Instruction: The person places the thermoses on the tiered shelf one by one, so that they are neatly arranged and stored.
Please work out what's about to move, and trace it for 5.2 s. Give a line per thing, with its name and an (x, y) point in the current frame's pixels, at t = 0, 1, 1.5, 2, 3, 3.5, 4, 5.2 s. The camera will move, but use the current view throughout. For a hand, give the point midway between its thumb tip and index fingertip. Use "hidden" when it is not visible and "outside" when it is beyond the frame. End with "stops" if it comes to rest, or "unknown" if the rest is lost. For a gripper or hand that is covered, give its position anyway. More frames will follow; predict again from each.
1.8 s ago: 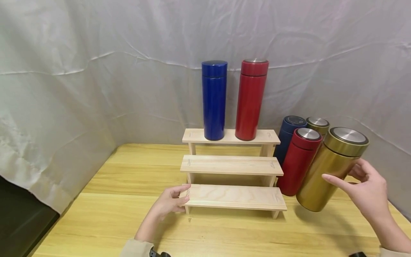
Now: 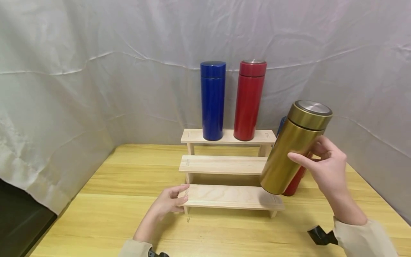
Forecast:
gold thermos: (293, 148) (250, 133) (234, 131) (220, 131) (213, 132) stops
right hand: (297, 145) (254, 132) (238, 130) (224, 128) (217, 127) (227, 131) (242, 141) (305, 149)

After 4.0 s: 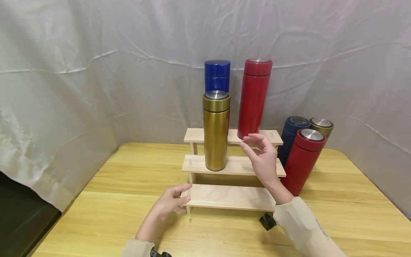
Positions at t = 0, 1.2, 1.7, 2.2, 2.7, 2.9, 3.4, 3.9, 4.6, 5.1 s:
matte red thermos: (302, 163) (302, 163) (302, 163) (302, 164) (302, 164) (303, 165) (310, 159) (321, 150) (328, 138) (313, 132)
right hand: (246, 141) (310, 150) (315, 151) (309, 154) (308, 154) (309, 154) (315, 147) (325, 137) (330, 123) (316, 118)

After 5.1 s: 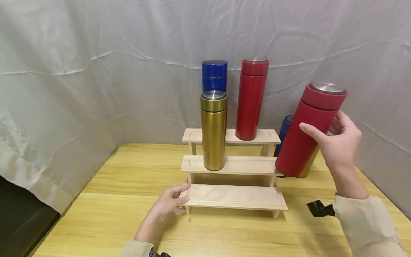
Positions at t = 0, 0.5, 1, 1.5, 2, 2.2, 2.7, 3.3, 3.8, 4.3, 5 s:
matte red thermos: (310, 131) (286, 130) (266, 129) (256, 130) (254, 131) stops
right hand: (313, 116) (290, 115) (271, 113) (262, 116) (258, 116) (258, 117) (260, 118) (267, 124) (283, 132) (302, 141) (318, 140)

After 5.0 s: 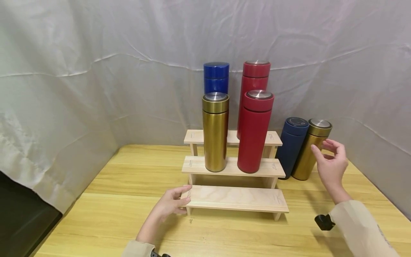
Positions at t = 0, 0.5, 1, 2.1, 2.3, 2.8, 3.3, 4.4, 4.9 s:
gold thermos: (311, 150) (311, 150) (311, 148) (314, 152) (314, 154) (316, 153) (319, 153) hidden (285, 162)
right hand: (320, 142) (321, 141) (322, 137) (320, 143) (321, 143) (322, 141) (324, 142) (308, 144) (288, 147)

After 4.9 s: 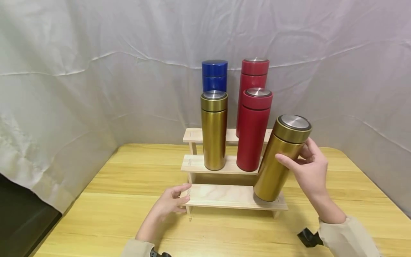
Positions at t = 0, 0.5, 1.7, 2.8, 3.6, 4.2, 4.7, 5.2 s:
gold thermos: (280, 159) (263, 160) (218, 161) (215, 165) stops
right hand: (287, 145) (268, 147) (219, 149) (215, 152) (215, 153) (226, 155) (243, 159) (261, 160)

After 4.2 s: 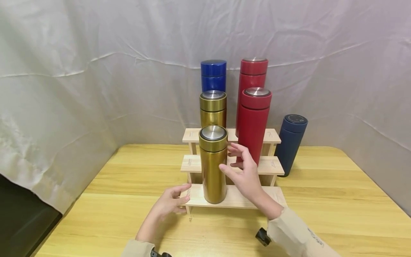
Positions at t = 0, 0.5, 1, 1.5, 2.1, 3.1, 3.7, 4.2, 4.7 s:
matte navy thermos: (290, 145) (290, 145) (290, 145) (290, 145) (290, 145) (290, 145) (290, 145) (292, 147) (299, 149)
right hand: (226, 155) (243, 159) (261, 160) (284, 155) (299, 146) (298, 135) (294, 134) (295, 136) (305, 139)

